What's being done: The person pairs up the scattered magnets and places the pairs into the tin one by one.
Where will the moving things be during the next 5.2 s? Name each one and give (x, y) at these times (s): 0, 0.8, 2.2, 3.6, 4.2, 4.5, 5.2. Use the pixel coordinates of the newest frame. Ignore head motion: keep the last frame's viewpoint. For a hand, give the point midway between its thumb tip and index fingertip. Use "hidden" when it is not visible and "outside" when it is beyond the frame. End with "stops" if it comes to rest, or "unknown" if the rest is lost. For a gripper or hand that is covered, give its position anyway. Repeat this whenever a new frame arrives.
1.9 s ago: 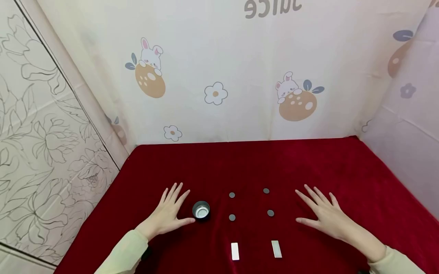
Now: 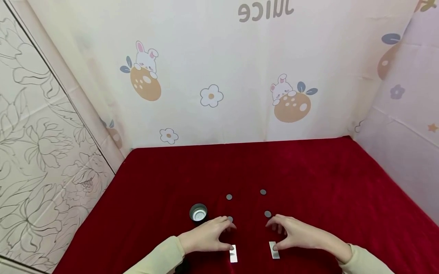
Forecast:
silver rectangular magnet: (233, 253) (233, 253) (241, 251) (245, 254) (243, 255) (238, 244) (224, 222)
silver rectangular magnet: (274, 250) (274, 250) (261, 249) (252, 253) (250, 254) (245, 243) (231, 222)
left hand: (241, 241) (241, 257) (249, 254) (243, 241) (227, 225) (217, 218) (205, 214)
right hand: (278, 240) (282, 253) (270, 252) (257, 256) (254, 253) (249, 243) (236, 220)

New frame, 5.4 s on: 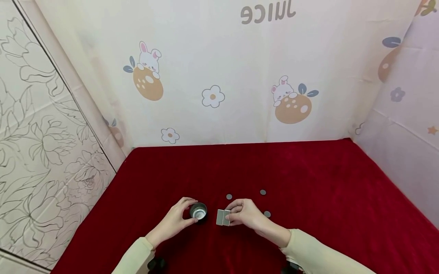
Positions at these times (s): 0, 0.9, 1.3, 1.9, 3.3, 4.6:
silver rectangular magnet: (220, 217) (206, 208) (203, 206) (197, 211) (196, 212) hidden
silver rectangular magnet: (227, 218) (213, 208) (208, 206) (202, 210) (201, 210) hidden
left hand: (204, 212) (202, 212) (204, 213) (203, 213) (204, 213) (224, 211)
right hand: (232, 215) (218, 206) (214, 205) (208, 206) (205, 208) (241, 208)

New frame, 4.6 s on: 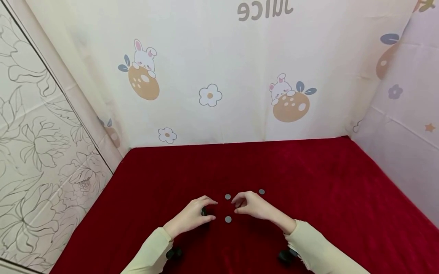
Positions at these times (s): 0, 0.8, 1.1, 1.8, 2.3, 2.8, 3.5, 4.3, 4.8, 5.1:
dark round magnet: (228, 219) (228, 219) (228, 219) (232, 220) (240, 219) stops
dark round magnet: (266, 214) (266, 214) (266, 214) (263, 214) (253, 216) (250, 217) (248, 218) stops
left hand: (223, 212) (238, 219) (239, 222) (240, 223) (248, 223) (250, 223) (252, 223) (237, 217) (221, 213) (213, 213)
right hand: (240, 209) (268, 213) (271, 216) (269, 217) (260, 218) (257, 220) (254, 221) (250, 222) stops

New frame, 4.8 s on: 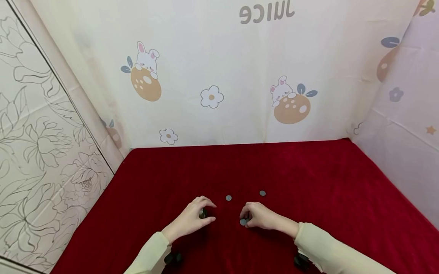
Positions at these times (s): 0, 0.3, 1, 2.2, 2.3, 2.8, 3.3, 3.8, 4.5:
dark round magnet: (243, 222) (242, 221) (232, 216) (202, 214) (199, 214) (196, 215) hidden hidden hidden
dark round magnet: (247, 220) (246, 218) (236, 214) (206, 212) (204, 212) (200, 213) hidden hidden hidden
left hand: (222, 214) (214, 214) (205, 214) (205, 214) (205, 215) (205, 215) (205, 217) (209, 211) (227, 203)
right hand: (250, 224) (250, 223) (239, 219) (208, 216) (206, 216) (203, 217) (204, 219) (221, 212) (249, 201)

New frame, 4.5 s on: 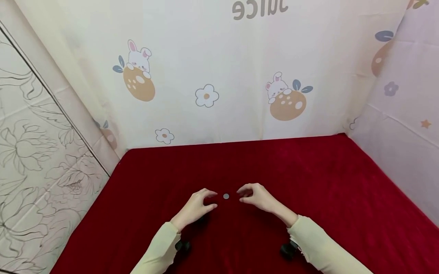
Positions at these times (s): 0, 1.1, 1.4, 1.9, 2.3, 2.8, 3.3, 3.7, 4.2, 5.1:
dark round magnet: (226, 196) (226, 196) (226, 196) (227, 196) (227, 196) (233, 198) (239, 199) stops
dark round magnet: hidden (259, 190) (260, 191) (260, 191) (260, 192) (254, 195) (250, 197) (248, 198) stops
left hand: (223, 201) (234, 196) (235, 198) (235, 198) (235, 198) (241, 200) (247, 201) (249, 201) (250, 202) (239, 201)
right hand: (245, 198) (265, 191) (265, 192) (265, 193) (265, 194) (260, 197) (255, 199) (253, 201) (253, 202) (249, 201)

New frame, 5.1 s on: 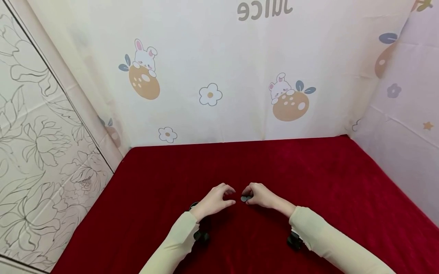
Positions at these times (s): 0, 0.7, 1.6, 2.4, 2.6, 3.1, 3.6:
dark round magnet: (244, 199) (243, 200) (235, 198) (217, 202) (212, 203) (201, 207) (197, 209)
dark round magnet: (248, 198) (248, 198) (239, 197) (220, 200) (216, 201) (205, 206) (201, 208)
left hand: (242, 198) (229, 200) (207, 207) (202, 209) stops
right hand: (251, 199) (251, 200) (242, 199) (223, 203) (219, 205) (209, 209) (205, 211)

